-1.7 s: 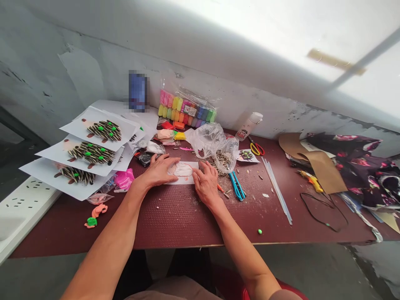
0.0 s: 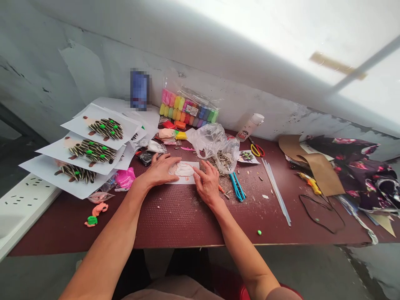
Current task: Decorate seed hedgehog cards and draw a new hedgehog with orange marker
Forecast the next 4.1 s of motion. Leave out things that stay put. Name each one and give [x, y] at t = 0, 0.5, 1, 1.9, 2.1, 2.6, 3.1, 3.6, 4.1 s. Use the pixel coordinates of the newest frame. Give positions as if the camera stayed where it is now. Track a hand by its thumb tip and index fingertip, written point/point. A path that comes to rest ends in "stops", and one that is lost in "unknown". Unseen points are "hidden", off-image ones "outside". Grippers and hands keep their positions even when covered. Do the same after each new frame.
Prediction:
right hand: [194, 173]/[191, 169] [187, 176]/[187, 168] [190, 173]/[189, 166] [189, 167]/[187, 161] [187, 168]/[182, 160] [187, 168]/[184, 160] [187, 169]/[184, 163] [190, 169]/[188, 162] [190, 170]/[188, 165]

